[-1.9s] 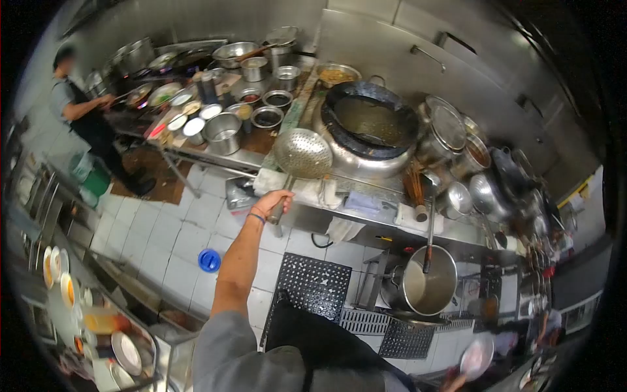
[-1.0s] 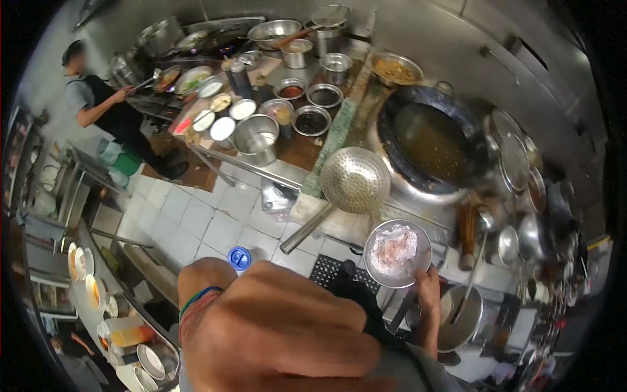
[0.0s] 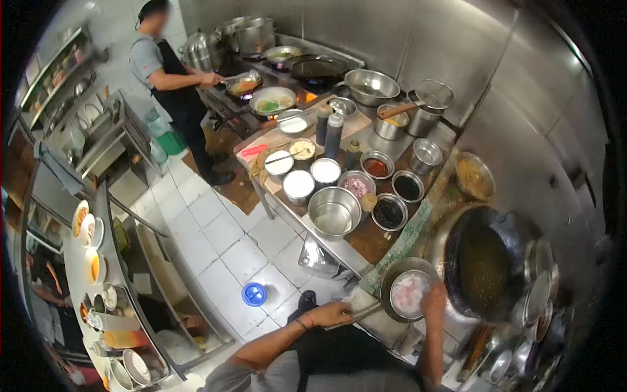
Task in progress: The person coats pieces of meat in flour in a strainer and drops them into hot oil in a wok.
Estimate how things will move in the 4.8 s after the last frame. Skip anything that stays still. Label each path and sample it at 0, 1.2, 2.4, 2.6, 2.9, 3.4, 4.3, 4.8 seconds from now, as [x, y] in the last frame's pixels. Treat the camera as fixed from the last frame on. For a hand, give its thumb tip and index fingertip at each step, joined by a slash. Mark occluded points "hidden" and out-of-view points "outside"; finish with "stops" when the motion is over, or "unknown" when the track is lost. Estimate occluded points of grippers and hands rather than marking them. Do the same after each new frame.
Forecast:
left hand: [352, 320]/[351, 309] [402, 281]/[391, 283] [392, 281]/[392, 281] [393, 281]/[392, 280] [389, 279]/[389, 279] [393, 284]/[393, 284] [395, 287]/[392, 284] [423, 270]/[432, 277]
right hand: [422, 291]/[432, 280] [411, 295]/[414, 284] [405, 303]/[404, 290] [405, 295]/[403, 287] [407, 299]/[407, 290] [403, 297]/[406, 290] [416, 295]/[415, 284] [414, 305]/[423, 285]

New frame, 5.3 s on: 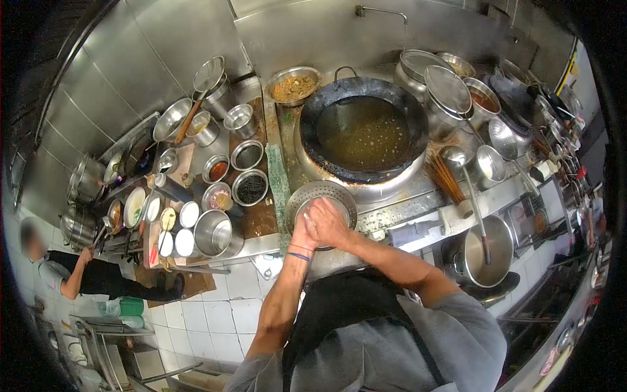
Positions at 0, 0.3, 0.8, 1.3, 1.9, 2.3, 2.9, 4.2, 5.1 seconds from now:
clump of floured raw meat: [301, 205] [295, 193] [279, 211] [278, 216] [299, 218] [304, 221] [308, 220] [335, 173] hidden
left hand: [306, 203]/[318, 197] [286, 170]/[299, 171] [267, 192]/[276, 195] [264, 202]/[272, 202] [291, 203]/[299, 203] [295, 208]/[302, 208] [329, 226]/[317, 209] [290, 168]/[323, 163] [300, 200]/[306, 200]
right hand: [306, 221]/[310, 214] [301, 176]/[297, 163] [327, 221]/[322, 218] [321, 219]/[317, 218] [310, 224]/[298, 212] [310, 224]/[300, 207] [302, 216]/[295, 201] [348, 152]/[331, 163] [287, 207]/[303, 210]

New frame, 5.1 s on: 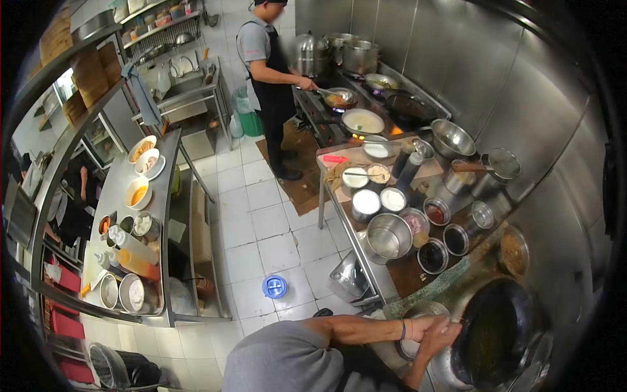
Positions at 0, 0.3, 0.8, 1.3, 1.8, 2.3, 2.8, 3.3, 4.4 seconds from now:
clump of floured raw meat: hidden hidden [442, 317] [432, 325] [449, 329] [439, 329] [430, 329] [427, 336] [427, 337]
left hand: [446, 321]/[447, 326] [449, 302]/[449, 307] [455, 297]/[454, 309] [444, 308]/[445, 317] [464, 304]/[466, 319] [441, 324]/[442, 332] [444, 310]/[446, 324] [433, 327]/[439, 334] [438, 329]/[443, 333]
right hand: [447, 318]/[444, 330] [433, 304]/[448, 299] [452, 310]/[456, 306] [427, 321]/[439, 312] [461, 323]/[460, 320] [433, 329]/[437, 327] [441, 328]/[445, 317] [446, 336]/[447, 334] [453, 336]/[446, 337]

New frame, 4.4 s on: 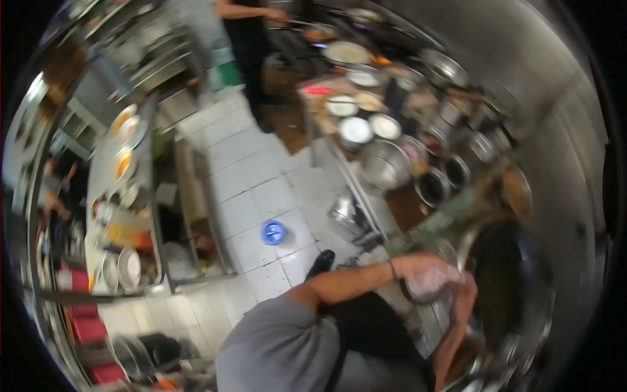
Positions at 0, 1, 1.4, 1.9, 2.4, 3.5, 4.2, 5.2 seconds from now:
clump of floured raw meat: [434, 277] [423, 275] [427, 276] [421, 269] [421, 271] [458, 276] [446, 280] [440, 277]
small piece of floured meat: hidden [453, 287] [440, 290] [437, 291] [454, 290] [520, 306] stops
left hand: [445, 268]/[451, 273] [437, 262]/[437, 267] [441, 265]/[441, 270] [434, 255]/[435, 261] [434, 258]/[436, 265] [460, 256]/[465, 266] [453, 284]/[456, 282] [446, 262]/[450, 266]
right hand: [462, 276]/[455, 278] [457, 286]/[452, 285] [443, 286]/[447, 283] [445, 285]/[443, 281] [455, 286]/[439, 295] [454, 287]/[464, 278] [446, 288]/[459, 277] [448, 291]/[448, 284]

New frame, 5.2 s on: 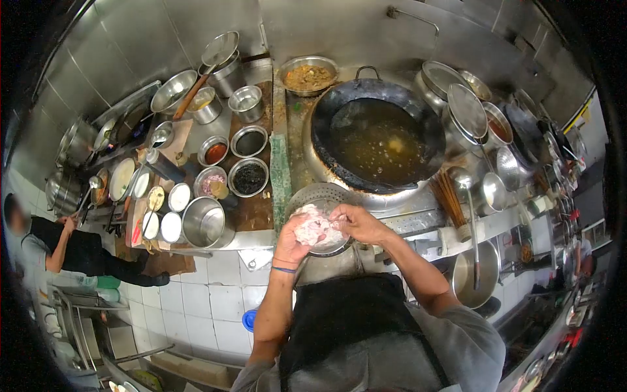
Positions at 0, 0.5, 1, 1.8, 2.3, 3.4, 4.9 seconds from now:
clump of floured raw meat: [316, 227] [322, 234] [324, 232] [329, 231] [312, 235] [315, 237] [323, 238]
small piece of floured meat: hidden hidden [346, 210] [345, 215] [348, 205] [375, 163] [398, 158]
left hand: [303, 216]/[312, 210] [316, 227]/[325, 219] [323, 227]/[330, 219] [339, 227]/[341, 221] [320, 226]/[321, 221] [310, 222]/[315, 217] [324, 219]/[328, 220]
right hand: [336, 224]/[330, 220] [337, 224]/[339, 224] [345, 213]/[337, 210] [349, 218]/[342, 212] [347, 204]/[344, 204] [380, 174]/[375, 163] [345, 217]/[340, 210]

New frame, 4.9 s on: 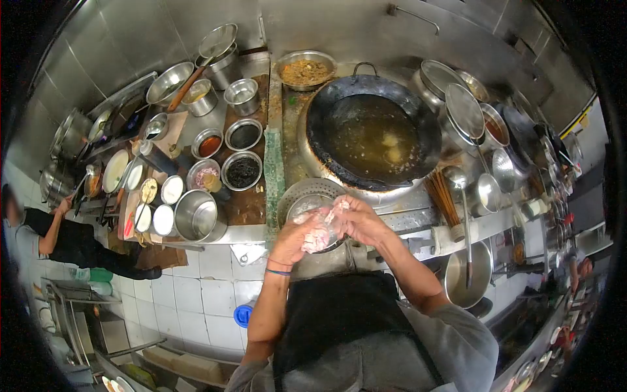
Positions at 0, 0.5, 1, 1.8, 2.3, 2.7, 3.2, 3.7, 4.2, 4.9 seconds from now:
clump of floured raw meat: [315, 233] [319, 235] [327, 238] [300, 227] [275, 239] [267, 241] [265, 241] [252, 241] [226, 246] [251, 248]
left hand: [317, 215]/[322, 216] [327, 224]/[327, 227] [337, 218]/[336, 222] [296, 207]/[293, 216] [268, 221]/[272, 225] [260, 223]/[263, 225] [261, 222]/[264, 224] [247, 220]/[250, 222] [221, 229]/[223, 230] [246, 229]/[248, 231]
right hand: [339, 213]/[333, 206] [332, 227]/[330, 221] [348, 209]/[348, 209] [365, 227]/[359, 224] [420, 155]/[426, 144] [374, 299]/[380, 298] [345, 302]/[344, 297] [323, 213]/[322, 210] [318, 219]/[316, 213] [326, 227]/[320, 229]

